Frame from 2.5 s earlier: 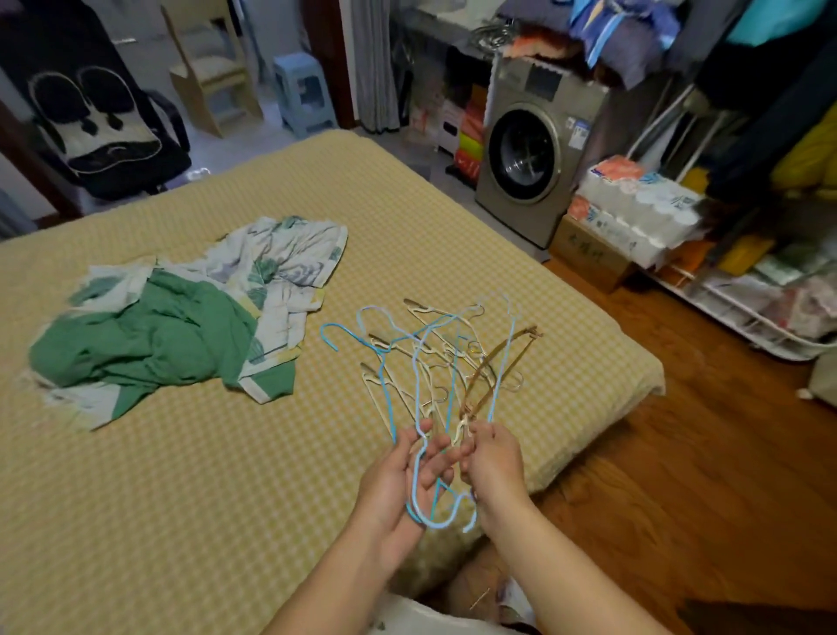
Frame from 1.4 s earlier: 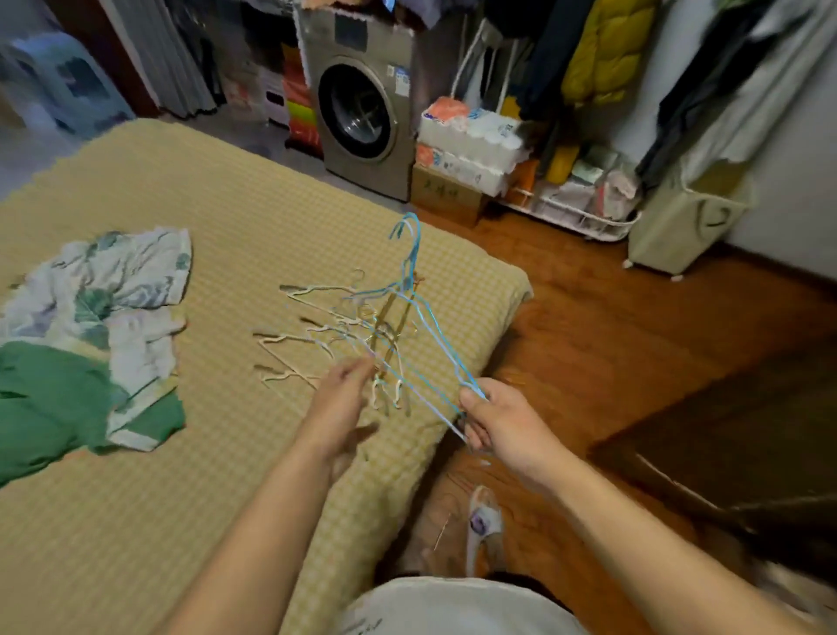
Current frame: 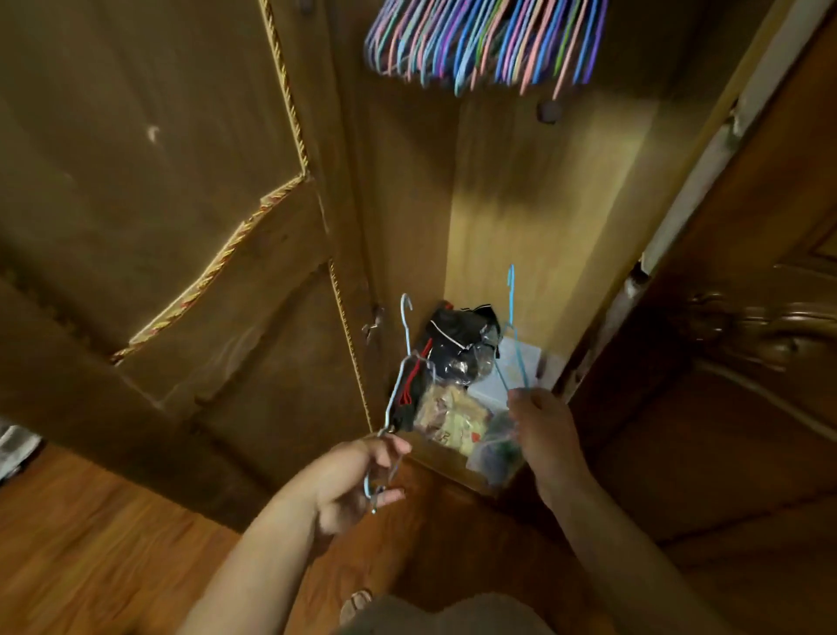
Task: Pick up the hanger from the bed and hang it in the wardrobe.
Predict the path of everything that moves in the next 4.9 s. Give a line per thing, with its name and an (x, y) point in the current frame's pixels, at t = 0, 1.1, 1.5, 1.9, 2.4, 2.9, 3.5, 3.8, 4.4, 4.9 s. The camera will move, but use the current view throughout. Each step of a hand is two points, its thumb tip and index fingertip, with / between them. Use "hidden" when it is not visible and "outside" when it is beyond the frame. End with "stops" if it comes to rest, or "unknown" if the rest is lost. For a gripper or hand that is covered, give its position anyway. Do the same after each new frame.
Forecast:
pale blue wire hanger: (399, 399) (540, 205) (658, 64) (570, 112) outside outside outside outside hidden hidden
bright blue wire hanger: (514, 363) (664, 149) (725, 54) (677, 83) outside (705, 6) outside outside outside hidden
left hand: (390, 469)/(411, 450) (497, 179)/(492, 217) (630, 120)/(646, 140) (543, 135)/(561, 156) outside outside outside outside/(530, 21) (469, 23)/(479, 38) (261, 366)/(290, 361)
right hand: (516, 391)/(507, 401) (693, 168)/(671, 186) (749, 81)/(716, 119) (702, 96)/(678, 125) (723, 28)/(700, 57) (699, 40)/(684, 69) outside outside/(621, 1) outside (320, 305)/(308, 325)

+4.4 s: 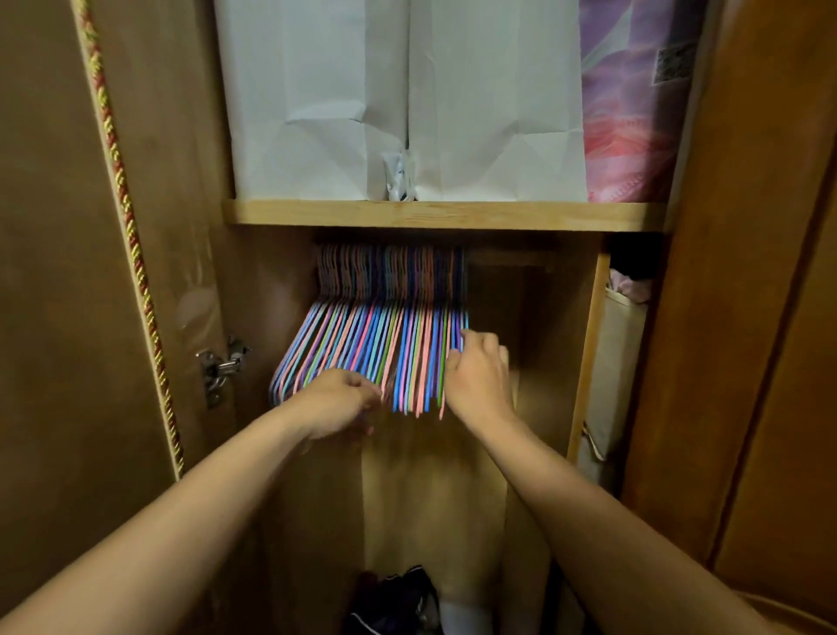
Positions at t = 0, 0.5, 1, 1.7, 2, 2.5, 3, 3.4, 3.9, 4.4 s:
left hand: (370, 393)/(380, 402) outside unknown
right hand: (456, 348)/(462, 336) outside unknown

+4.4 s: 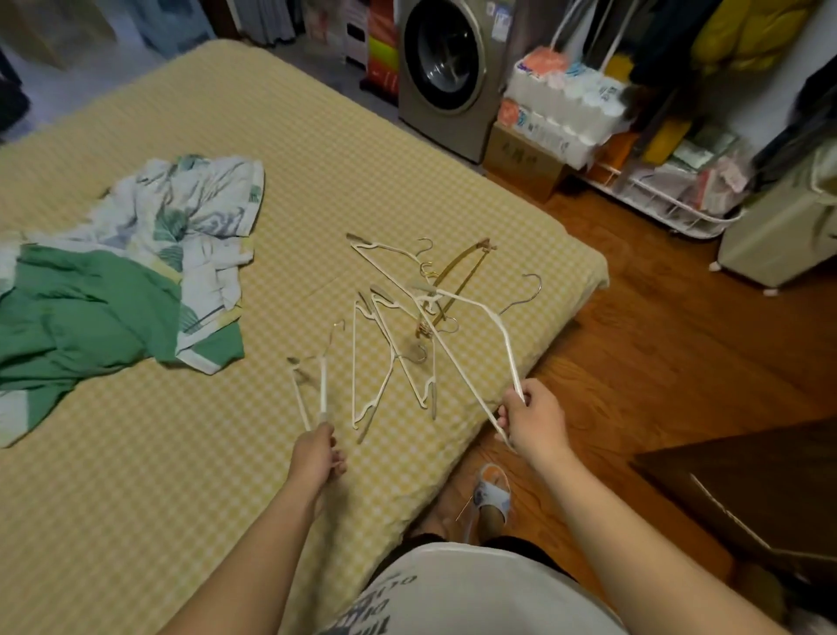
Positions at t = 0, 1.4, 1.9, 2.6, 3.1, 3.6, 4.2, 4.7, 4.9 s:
white hanger with metal hook: (311, 393) outside outside outside outside hidden hidden hidden hidden
white hanger with metal hook: (471, 347) outside outside outside outside hidden hidden hidden hidden
left hand: (332, 431)/(338, 437) outside outside outside outside outside unknown
right hand: (510, 393)/(503, 399) outside outside outside outside unknown

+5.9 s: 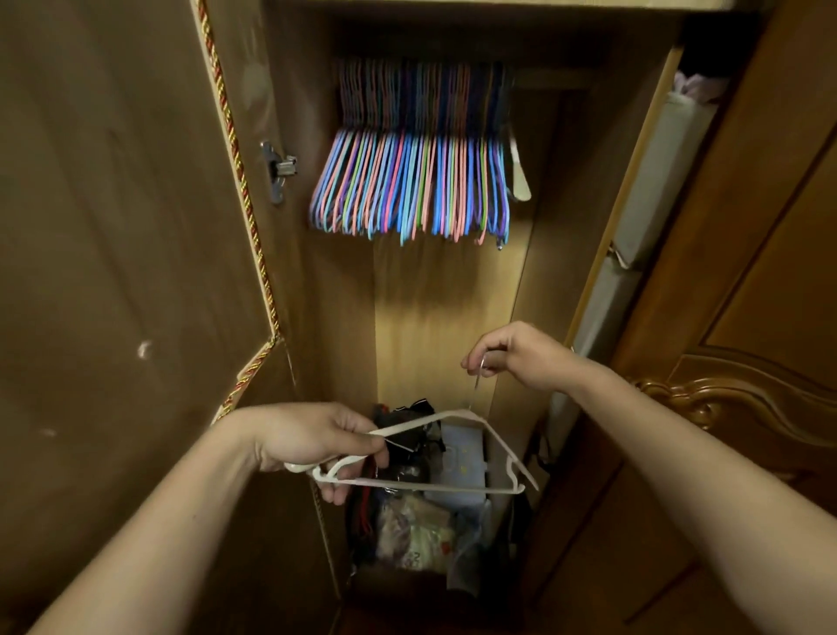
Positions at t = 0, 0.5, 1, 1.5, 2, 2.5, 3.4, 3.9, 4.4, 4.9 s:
white hanger with metal hook: (432, 454) (420, 438) (425, 426) (502, 353) (567, 204) (535, 146) (517, 171) stops
left hand: (383, 440)/(382, 464) (394, 429)/(394, 453) (417, 437)/(426, 447) (558, 382)/(561, 393) (442, 231)/(447, 243) (388, 202)/(391, 216) (386, 298)/(398, 305) outside unknown
right hand: (486, 361)/(472, 372) (464, 350)/(452, 329) (470, 370)/(467, 378) (550, 388)/(544, 387) (595, 212)/(598, 179) (541, 153)/(543, 131) (423, 273)/(409, 255) outside unknown

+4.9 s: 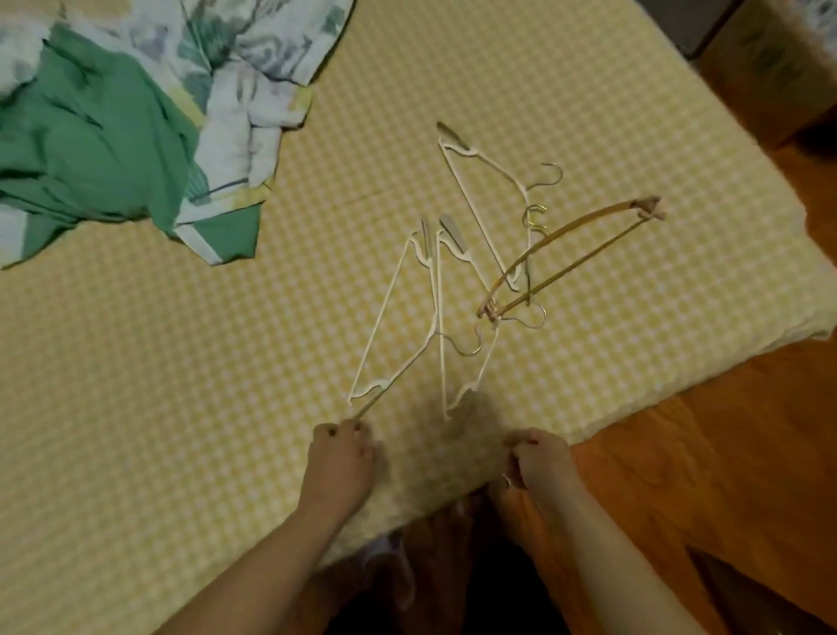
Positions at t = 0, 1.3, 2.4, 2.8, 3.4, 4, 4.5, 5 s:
white hanger with metal hook: (402, 321) (292, 382) outside outside outside outside outside hidden
white hanger with metal hook: (466, 321) (454, 413) hidden hidden hidden hidden hidden hidden
left hand: (368, 446)/(365, 430) (263, 452)/(288, 459) unknown
right hand: (522, 457)/(502, 450) (493, 454)/(495, 444) unknown

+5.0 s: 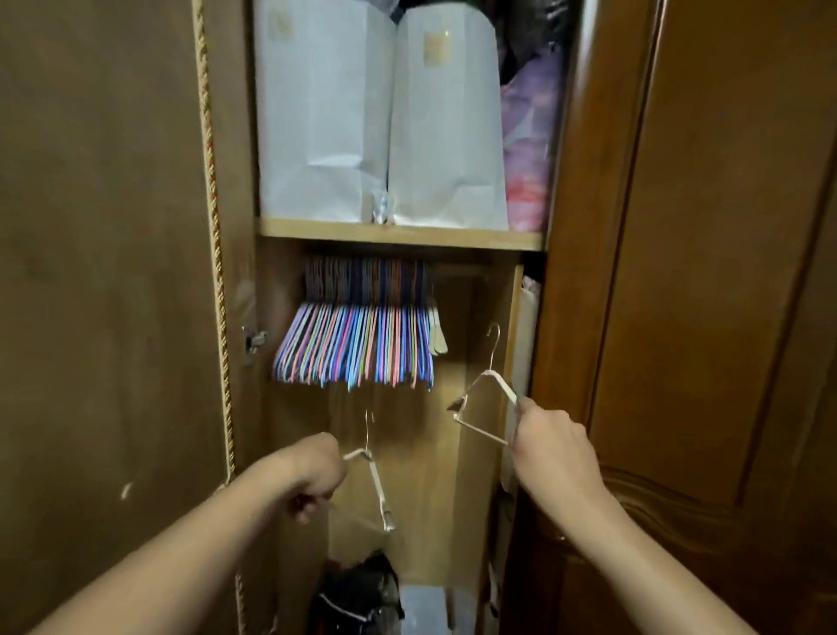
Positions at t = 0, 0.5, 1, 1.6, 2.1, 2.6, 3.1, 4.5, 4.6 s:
white hanger with metal hook: (360, 488) (355, 460) (357, 458) (439, 504) (486, 383) (458, 301) (446, 304) hidden hidden
white hanger with metal hook: (487, 406) (455, 295) (446, 310) (447, 328) (447, 328) (447, 328) hidden hidden hidden
left hand: (319, 471)/(325, 488) (309, 442)/(313, 457) (314, 444)/(313, 460) (452, 563)/(459, 548) (397, 404)/(405, 410) (357, 355)/(359, 362) (352, 367)/(351, 377) unknown
right hand: (518, 429)/(514, 407) (460, 310)/(462, 295) (446, 327)/(455, 306) (424, 531)/(416, 536) (494, 399)/(491, 394) (462, 316)/(460, 314) (444, 319)/(448, 302) unknown

